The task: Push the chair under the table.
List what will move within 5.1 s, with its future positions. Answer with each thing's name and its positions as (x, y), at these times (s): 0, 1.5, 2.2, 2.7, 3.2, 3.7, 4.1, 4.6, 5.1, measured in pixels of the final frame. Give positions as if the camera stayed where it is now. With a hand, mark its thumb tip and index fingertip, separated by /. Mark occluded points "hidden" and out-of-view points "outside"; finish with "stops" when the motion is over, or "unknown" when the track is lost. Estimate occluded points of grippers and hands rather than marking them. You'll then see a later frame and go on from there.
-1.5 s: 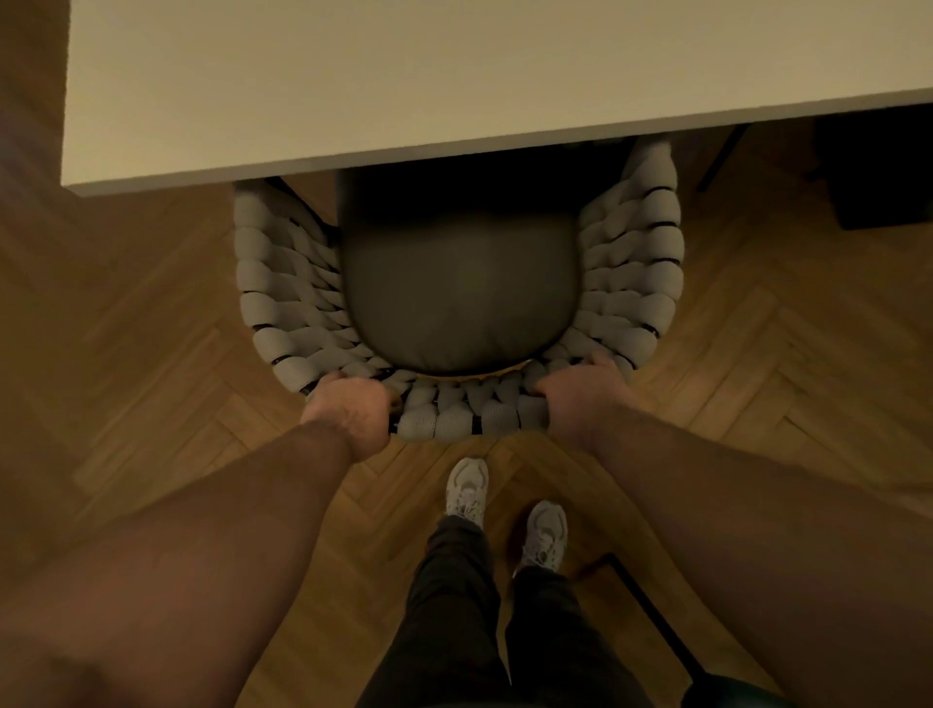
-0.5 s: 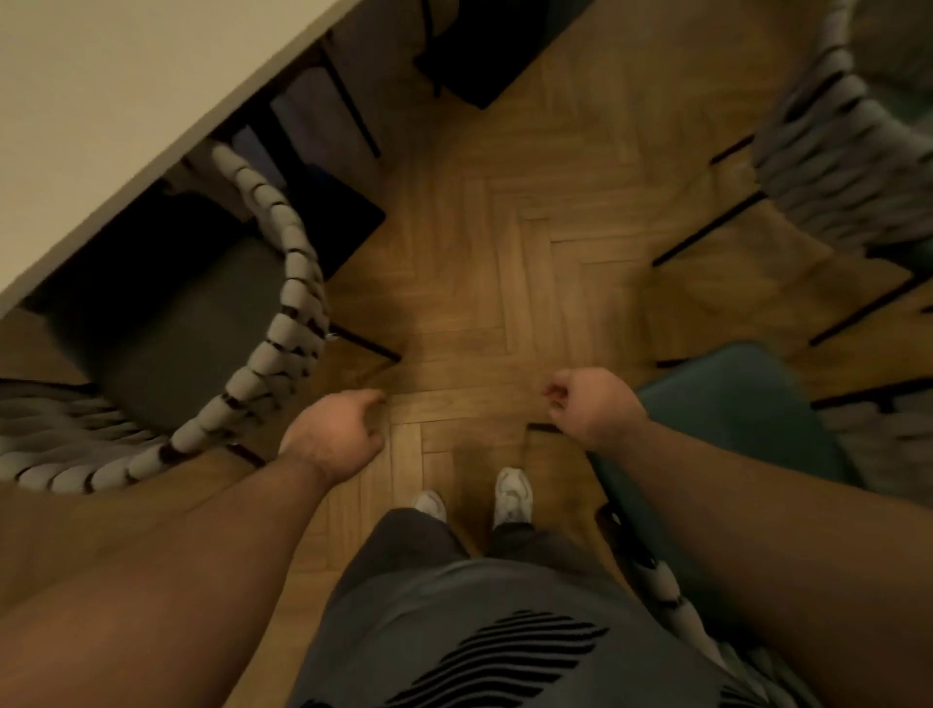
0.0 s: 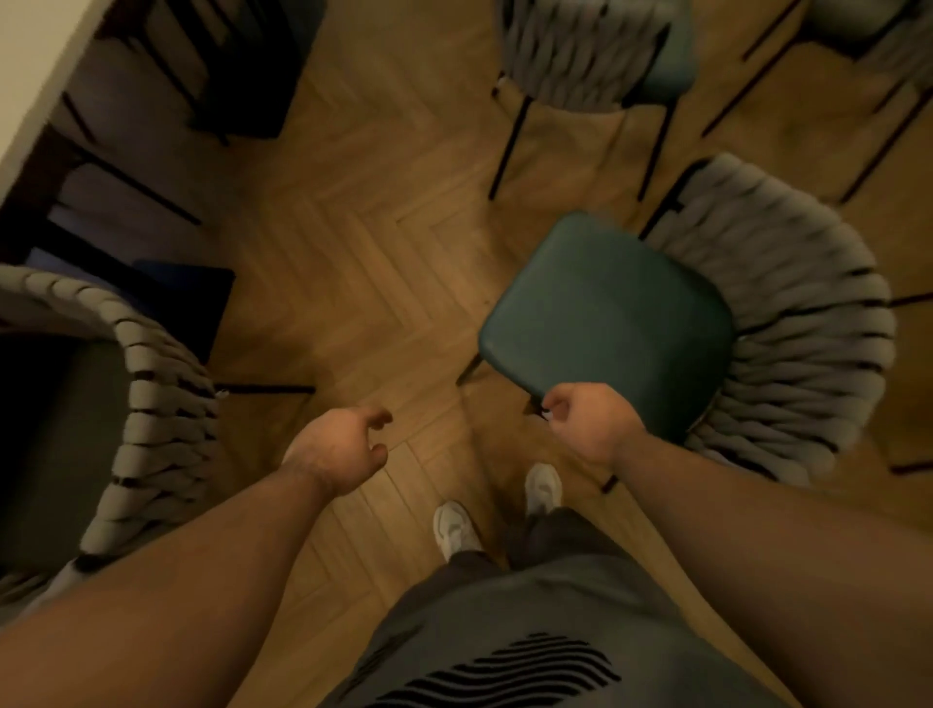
woven chair with green seat: (663, 336) (788, 340) (709, 329) (715, 316) (615, 272) (515, 226) (420, 198) (333, 156) (273, 163)
left hand: (389, 445)/(396, 413) (816, 482)/(782, 450) (816, 464)/(795, 440) (810, 439)/(795, 423) (706, 373)/(699, 365) (607, 318)/(604, 309) (509, 274)/(505, 269) (412, 228)/(414, 226) (354, 229)/(358, 226)
right hand: (560, 421)/(550, 413) outside/(912, 431) (875, 355)/(830, 343) (851, 316)/(815, 334) (736, 252)/(700, 274) (624, 199)/(601, 224) (534, 163)/(514, 189) (436, 126)/(421, 152) (377, 123)/(366, 152)

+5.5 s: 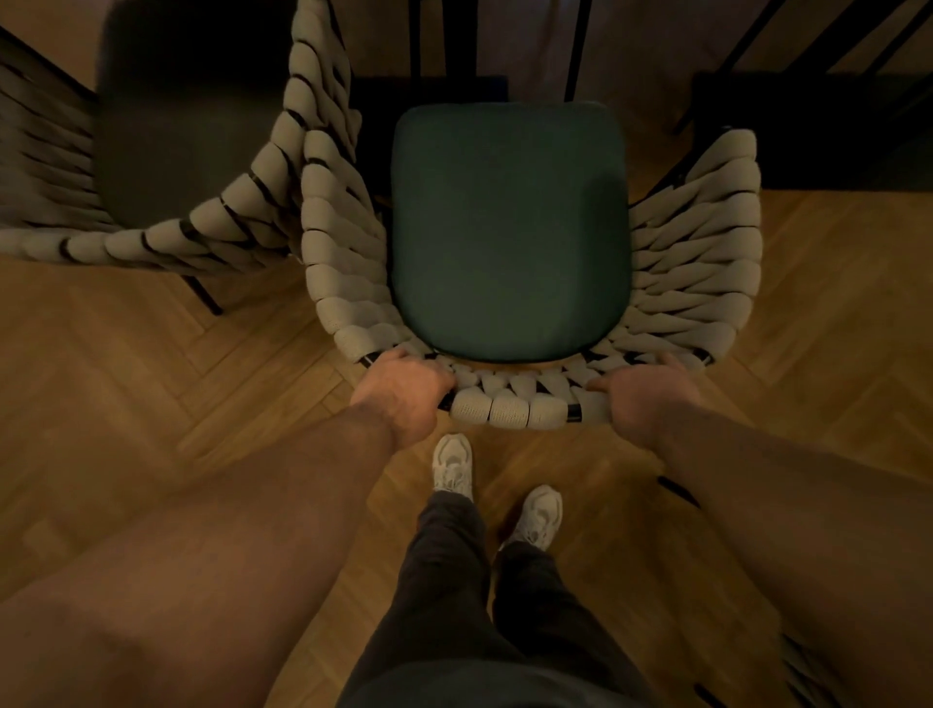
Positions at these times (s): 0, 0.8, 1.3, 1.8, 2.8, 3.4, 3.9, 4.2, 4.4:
woven chair with green seat: (513, 260) (500, 242) (546, 190) (538, 147) (550, 103) (558, 66) (569, 69) (557, 76) (565, 69)
left hand: (424, 401)/(447, 391) (379, 337)/(305, 281) (379, 296)/(356, 282) (353, 240)/(326, 228) (436, 289)/(453, 272) (446, 220)/(459, 212) (433, 221)/(452, 214) (430, 217)/(452, 209) (433, 230)/(448, 211)
right hand: (620, 392)/(587, 375) (509, 429)/(490, 379) (572, 404)/(544, 362) (571, 364)/(558, 343) (628, 286)/(592, 284) (623, 218)/(615, 224) (620, 224)/(624, 231) (611, 222)/(603, 219) (619, 238)/(604, 209)

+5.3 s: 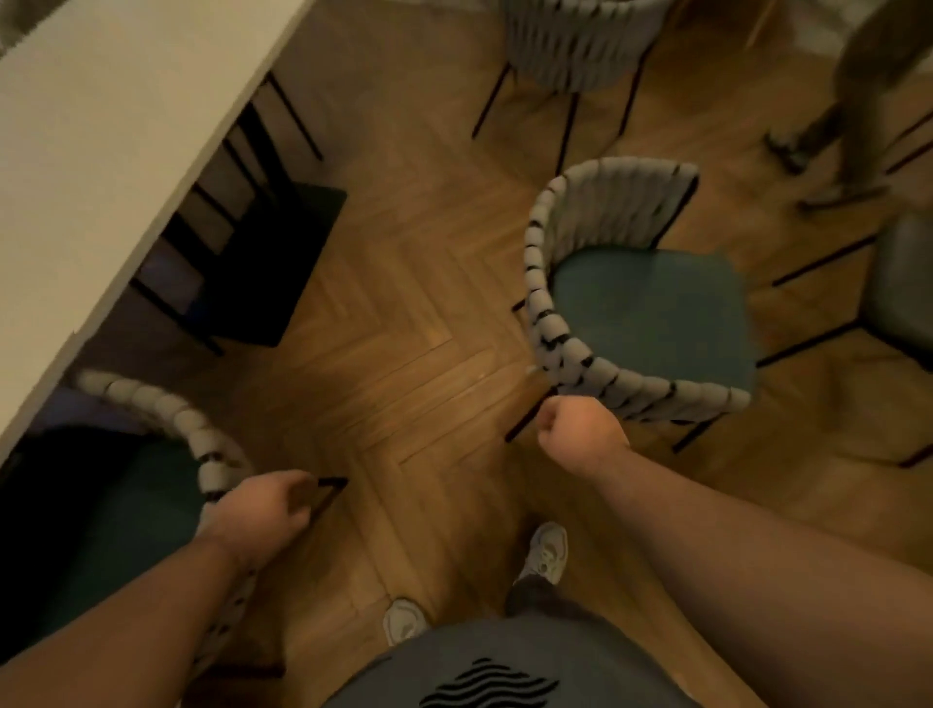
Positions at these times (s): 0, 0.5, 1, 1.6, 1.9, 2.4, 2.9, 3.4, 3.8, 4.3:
woven chair with green seat: (634, 307) (634, 307) (639, 301) (624, 313) (622, 315) (628, 319) (606, 347) (534, 358) (468, 328) (401, 287)
left hand: (317, 505)/(328, 480) (459, 343)/(469, 323) (471, 224)/(497, 220) (527, 211)/(552, 223) (533, 202)/(550, 225) (549, 200)/(548, 219) (589, 191)/(582, 215) (571, 201)/(556, 219) (560, 201)/(546, 207) (511, 203)/(498, 211)
right hand: (550, 431)/(542, 430) (608, 366)/(602, 360) (562, 310)/(565, 309) (531, 291)/(552, 305) (510, 286)/(532, 301) (531, 304)/(537, 307) (502, 261)/(510, 269) (450, 224)/(458, 235) (448, 171)/(451, 179) (439, 134)/(440, 151)

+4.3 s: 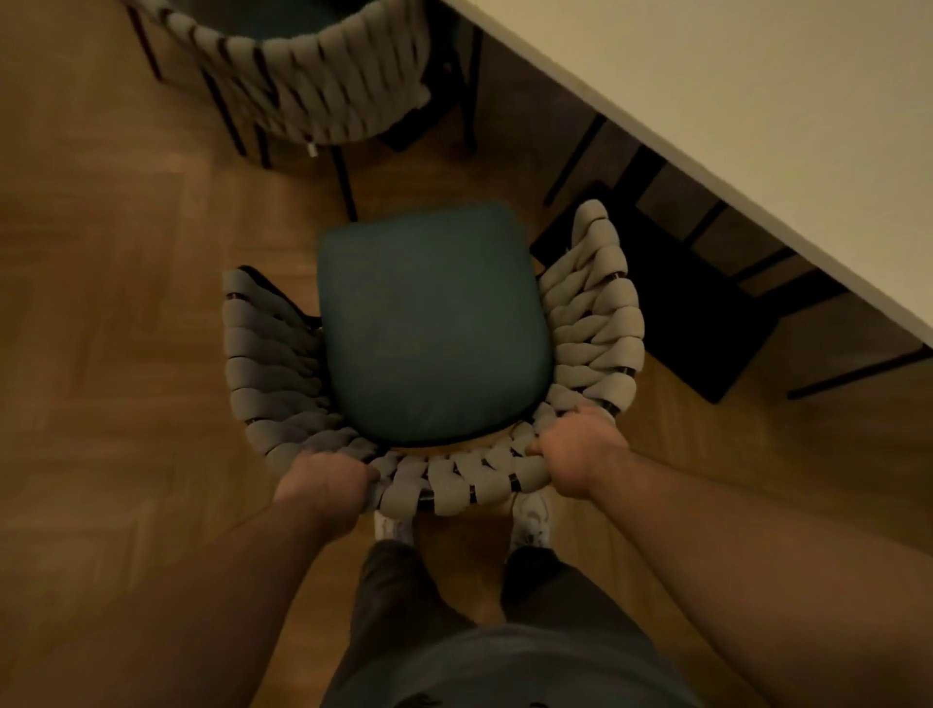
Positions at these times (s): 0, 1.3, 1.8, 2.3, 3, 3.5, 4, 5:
woven chair with green seat: (434, 343) (448, 253) (456, 259) (461, 256) (502, 243) (516, 240) (515, 231) (542, 203)
left hand: (353, 489)/(374, 474) (305, 301)/(329, 307) (340, 367)/(387, 348) (346, 355)/(386, 352) (417, 335)/(441, 333) (413, 348)/(445, 340) (382, 291)/(402, 301) (424, 226)/(441, 238)
right hand: (556, 467)/(540, 459) (431, 411)/(432, 403) (539, 373)/(563, 346) (564, 368)/(586, 370) (628, 342)/(668, 344) (484, 350)/(506, 368) (498, 377)/(511, 378) (529, 311)/(535, 306)

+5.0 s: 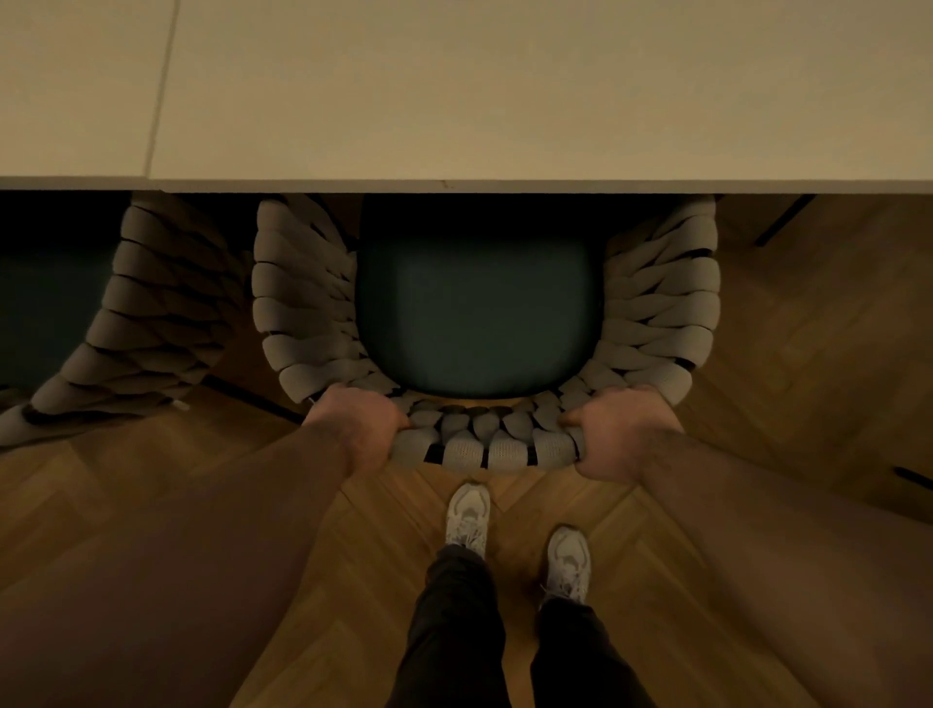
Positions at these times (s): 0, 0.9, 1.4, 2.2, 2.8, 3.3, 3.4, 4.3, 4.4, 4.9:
woven chair with green seat: (481, 314) (484, 276) stops
left hand: (388, 446)/(410, 433) (527, 421)/(542, 413) outside outside outside outside outside outside outside outside
right hand: (573, 456)/(564, 431) (778, 555)/(760, 546) outside outside outside outside outside outside outside outside

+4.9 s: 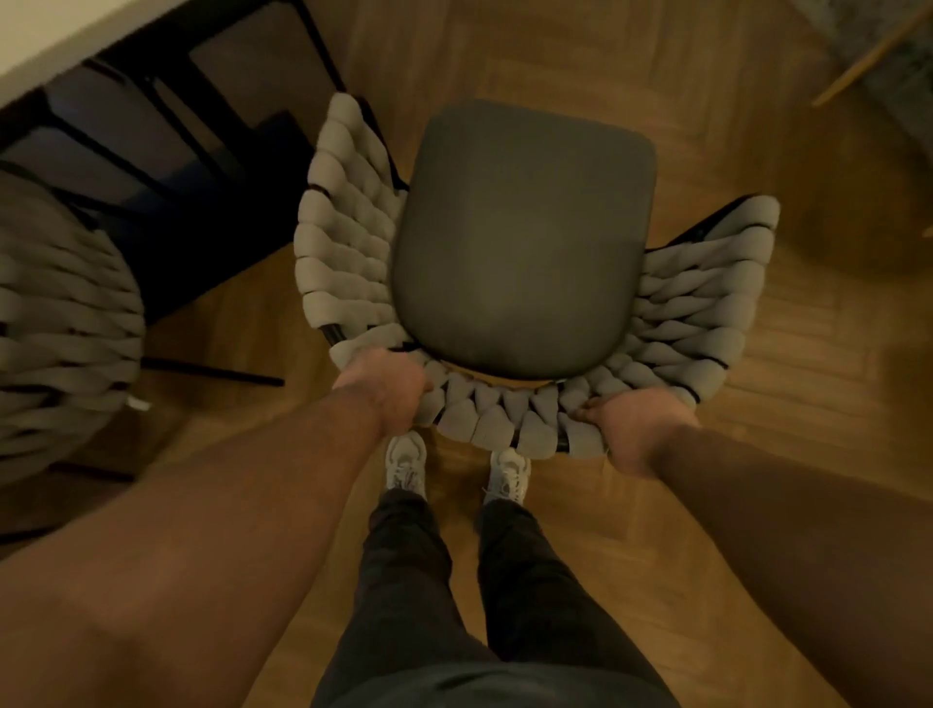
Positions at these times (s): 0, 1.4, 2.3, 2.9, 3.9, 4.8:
woven chair with gray seat: (522, 266) (365, 276) (351, 279) (347, 261) (338, 260) (307, 216)
left hand: (406, 408)/(426, 391) (290, 458)/(299, 418) (188, 447)/(104, 433) (136, 395)/(110, 379) (225, 436)/(254, 386) (276, 311)/(284, 276)
right hand: (607, 433)/(560, 407) (470, 343)/(431, 350) (371, 441)/(346, 416) (353, 404)/(330, 377) (366, 372)/(356, 366) (373, 207)/(378, 224)

